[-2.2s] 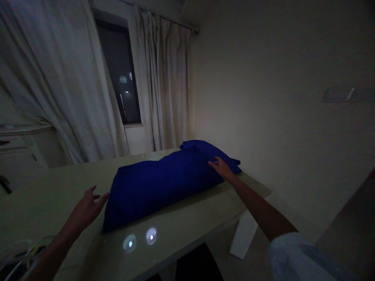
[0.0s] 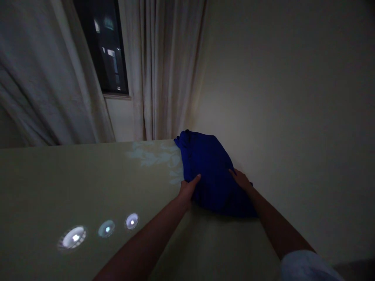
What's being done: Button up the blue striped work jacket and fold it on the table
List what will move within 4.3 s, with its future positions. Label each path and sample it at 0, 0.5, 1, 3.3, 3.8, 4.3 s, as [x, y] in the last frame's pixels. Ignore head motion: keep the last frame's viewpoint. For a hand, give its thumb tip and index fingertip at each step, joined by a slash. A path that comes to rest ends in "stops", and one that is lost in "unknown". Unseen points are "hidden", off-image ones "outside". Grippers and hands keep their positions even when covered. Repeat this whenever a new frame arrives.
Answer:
blue work jacket with green stripes: [212, 173] [157, 249] [153, 232] [161, 272] [155, 198] [152, 275]
right hand: [227, 169]/[228, 171] outside [225, 183]/[224, 181] unknown

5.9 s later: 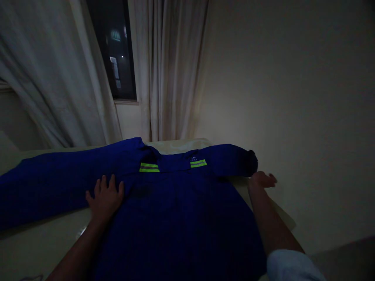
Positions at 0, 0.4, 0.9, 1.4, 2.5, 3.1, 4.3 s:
blue work jacket with green stripes: [179, 215] [174, 211] [170, 208] [168, 204] [175, 203] [176, 207] [178, 245]
left hand: [121, 182]/[112, 177] [119, 183]/[113, 177] [119, 183]/[113, 177] [119, 183]/[113, 177] [166, 170]/[168, 163] [167, 169]/[167, 168] [186, 279]/[184, 254]

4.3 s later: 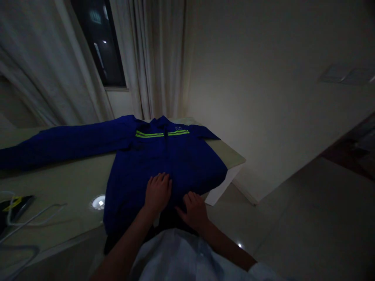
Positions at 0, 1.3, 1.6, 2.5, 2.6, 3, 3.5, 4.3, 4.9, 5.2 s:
blue work jacket with green stripes: [164, 165] [163, 165] [162, 167] [164, 165] [164, 165] [166, 169] [166, 171] [164, 171] [165, 174] [163, 170]
left hand: [168, 177]/[168, 171] [175, 199]/[180, 206] unknown
right hand: [177, 201]/[183, 199] [192, 187]/[193, 198] [194, 175]/[194, 178] [162, 141]/[159, 136] [163, 136]/[163, 132] [165, 134]/[166, 133] stops

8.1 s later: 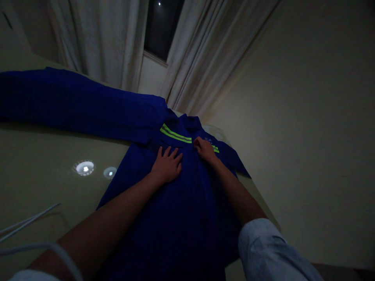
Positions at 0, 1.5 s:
right hand: [196, 147]/[193, 144] [203, 176]/[200, 176]

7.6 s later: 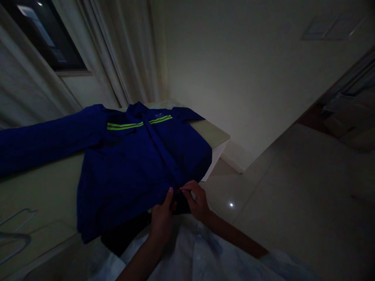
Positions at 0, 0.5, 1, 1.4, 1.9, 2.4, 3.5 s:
right hand: [183, 191]/[179, 191] [183, 193]/[179, 191] [181, 198]/[179, 193] [185, 193]/[181, 188] [180, 198]/[179, 192] stops

